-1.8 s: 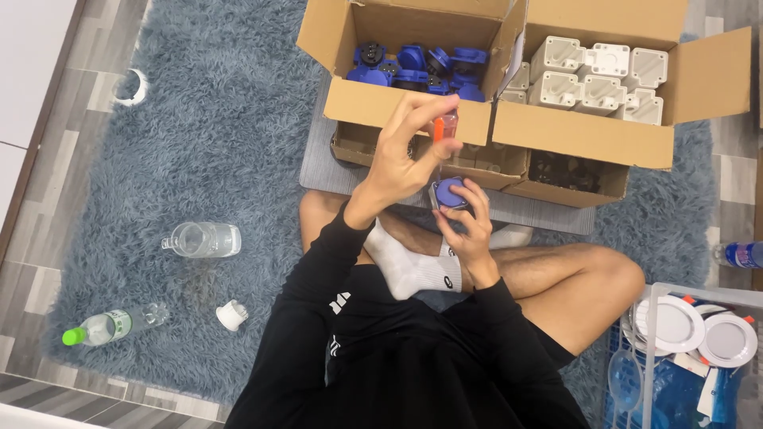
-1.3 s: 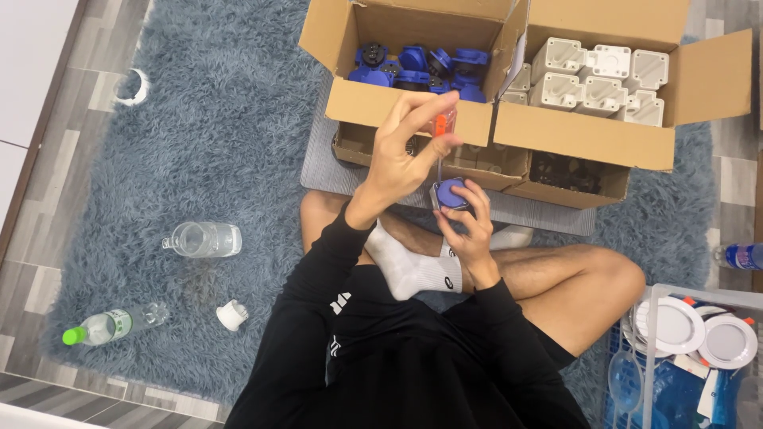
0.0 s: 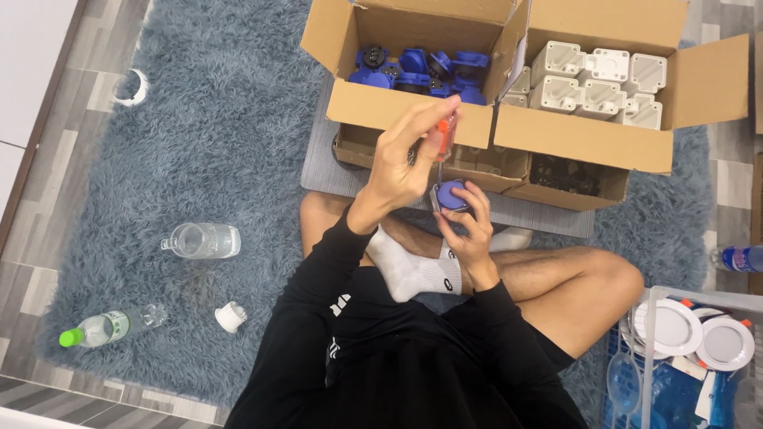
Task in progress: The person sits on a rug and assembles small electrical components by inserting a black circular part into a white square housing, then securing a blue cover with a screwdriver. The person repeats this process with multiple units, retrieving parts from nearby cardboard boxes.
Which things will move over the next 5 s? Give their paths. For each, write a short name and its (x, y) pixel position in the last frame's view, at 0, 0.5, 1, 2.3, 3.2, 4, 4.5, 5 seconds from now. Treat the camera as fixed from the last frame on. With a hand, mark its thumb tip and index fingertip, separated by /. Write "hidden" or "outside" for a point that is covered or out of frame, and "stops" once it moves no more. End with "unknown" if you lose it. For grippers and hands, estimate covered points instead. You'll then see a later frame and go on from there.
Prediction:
orange-handled screwdriver: (444, 143) (440, 142) (439, 144) (440, 138) (431, 257) (435, 243) hidden hidden
assembled white socket with blue cover: (449, 198) (449, 199) (449, 199) (450, 199) (451, 199) (448, 249) (445, 264) (448, 266)
left hand: (442, 135)/(458, 100) (435, 133)/(454, 96) (432, 136)/(455, 101) (458, 147)/(448, 93) (425, 253)/(441, 252) (425, 267)/(436, 256) (440, 262)/(445, 238) (444, 280)/(445, 244)
right hand: (437, 211)/(443, 210) (436, 212)/(443, 211) (436, 212)/(442, 211) (437, 212)/(443, 211) (436, 217)/(460, 199) (440, 265)/(468, 228) (435, 284)/(456, 242) (445, 283)/(454, 250)

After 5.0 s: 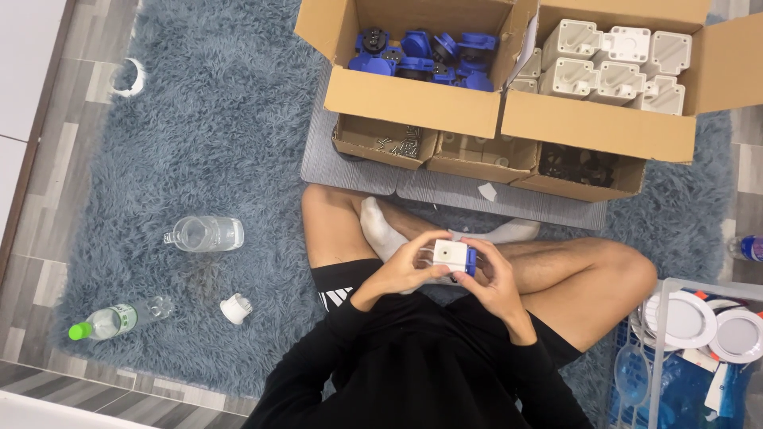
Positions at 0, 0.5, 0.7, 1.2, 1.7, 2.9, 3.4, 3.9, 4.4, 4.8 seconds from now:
left hand: (449, 272)/(450, 234) (452, 284)/(450, 232) (446, 272)/(444, 227) (437, 259)/(443, 230) (451, 282)/(453, 244) (447, 278)/(446, 238) (446, 276)/(440, 226) (448, 280)/(446, 241) (446, 273)/(441, 231) (432, 257)/(444, 242)
right hand: (450, 275)/(460, 241) (461, 265)/(465, 234) (452, 276)/(461, 236) (452, 276)/(462, 235) (464, 273)/(473, 225) (444, 275)/(456, 238) (447, 271)/(461, 232) (466, 261)/(460, 233) (444, 278)/(459, 233) (443, 282)/(452, 244)

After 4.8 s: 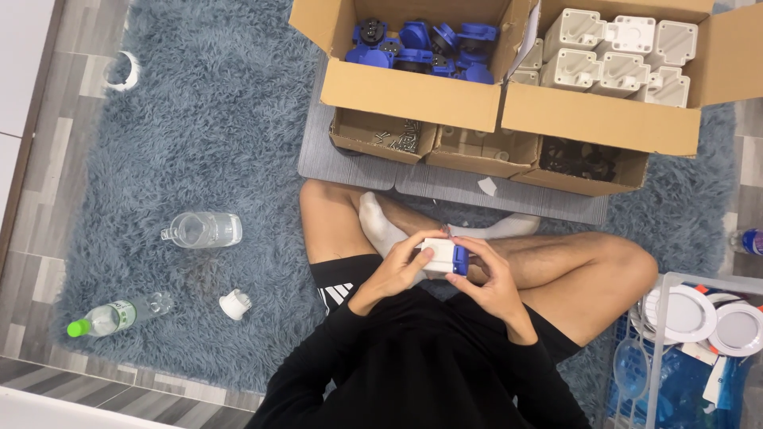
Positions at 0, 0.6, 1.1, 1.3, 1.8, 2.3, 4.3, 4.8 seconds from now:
assembled white socket with blue cover: (444, 256) (450, 250) (447, 250) (445, 259) (563, 275) outside hidden hidden
left hand: (433, 251)/(445, 236) (441, 265)/(442, 222) (442, 268)/(441, 225) (443, 266)/(445, 235) (446, 272)/(453, 245) (440, 262)/(448, 248) unknown
right hand: (443, 277)/(453, 238) (447, 273)/(461, 232) (445, 272)/(458, 233) (442, 281)/(452, 238) (575, 292)/(592, 264) outside/(734, 423) (623, 205)/(610, 203) (548, 142)/(545, 149)

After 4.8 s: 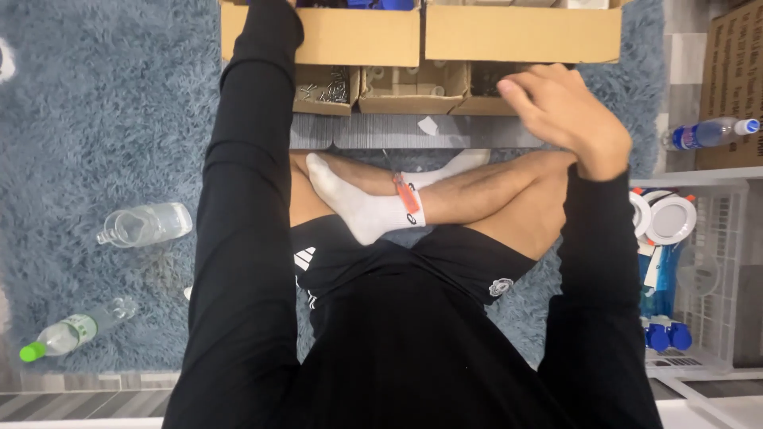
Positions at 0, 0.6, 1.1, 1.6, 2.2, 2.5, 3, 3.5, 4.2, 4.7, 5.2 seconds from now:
blue socket cover with black insert: hidden (346, 77) (394, 177) (393, 169) (385, 172) stops
black rubber gasket: hidden hidden hidden (546, 102) (451, 196) (403, 217) (393, 209) (394, 176) stops
right hand: (511, 86)/(508, 91) (489, 73)/(501, 69) (519, 106)/(516, 100) (533, 116)/(535, 90) (450, 198)/(456, 192) (411, 222)/(416, 213) (407, 216)/(411, 211) (407, 188)/(408, 185) (406, 181)/(405, 178) (406, 183)/(406, 181) (409, 187)/(406, 185)

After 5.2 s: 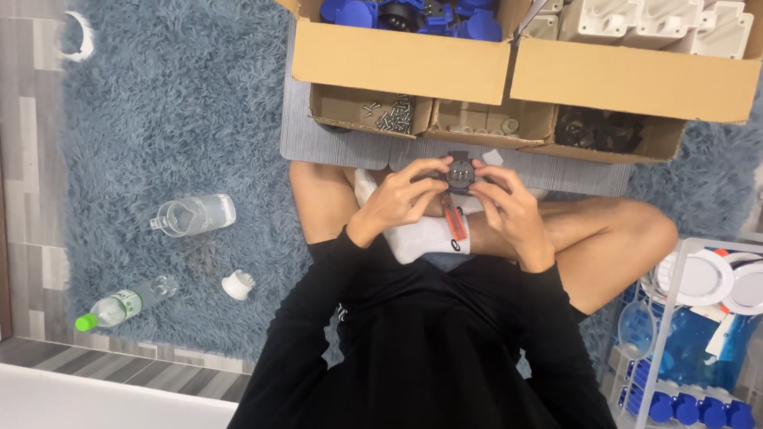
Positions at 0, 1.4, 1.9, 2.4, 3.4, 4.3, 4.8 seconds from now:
blue socket cover with black insert: (460, 174) (453, 179) (472, 175) (437, 199) (466, 247) (462, 232) (432, 225)
white square housing: hidden hidden hidden hidden (481, 223) (472, 231) (435, 228)
black rubber gasket: (460, 172) (457, 179) (471, 173) (437, 193) hidden hidden hidden
left hand: (441, 186)/(447, 188) (451, 200)/(438, 176) (466, 193)/(460, 153) (445, 213)/(426, 171) (469, 262)/(468, 221) (463, 248)/(471, 217) (449, 224)/(444, 181)

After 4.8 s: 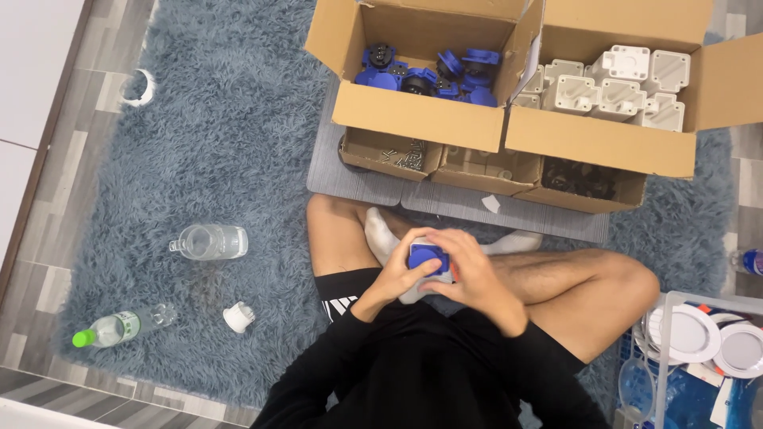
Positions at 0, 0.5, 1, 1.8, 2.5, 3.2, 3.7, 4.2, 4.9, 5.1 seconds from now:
blue socket cover with black insert: (427, 257) (420, 257) (420, 259) (421, 261) (429, 267) (436, 279) (443, 282) (443, 274) (445, 219) (447, 211)
white square housing: (429, 267) (420, 245) (421, 248) (429, 249) (434, 255) (437, 261) (445, 266) (445, 259) (442, 211) (444, 204)
left hand: (441, 265)/(437, 231) (433, 264)/(427, 237) (434, 265)/(428, 240) (438, 264)/(435, 239) (446, 275)/(443, 247) (453, 288)/(440, 254) (458, 295)/(452, 255) (458, 284)/(451, 248) (457, 238)/(441, 201) (462, 231)/(444, 192)
right hand: (423, 276)/(433, 235) (469, 164)/(482, 175) (453, 136)/(470, 152) (448, 269)/(448, 254) (452, 272)/(453, 261) (451, 267)/(447, 263) (471, 264)/(456, 279) (467, 256)/(453, 270) (448, 275)/(445, 258) (474, 270)/(469, 261)

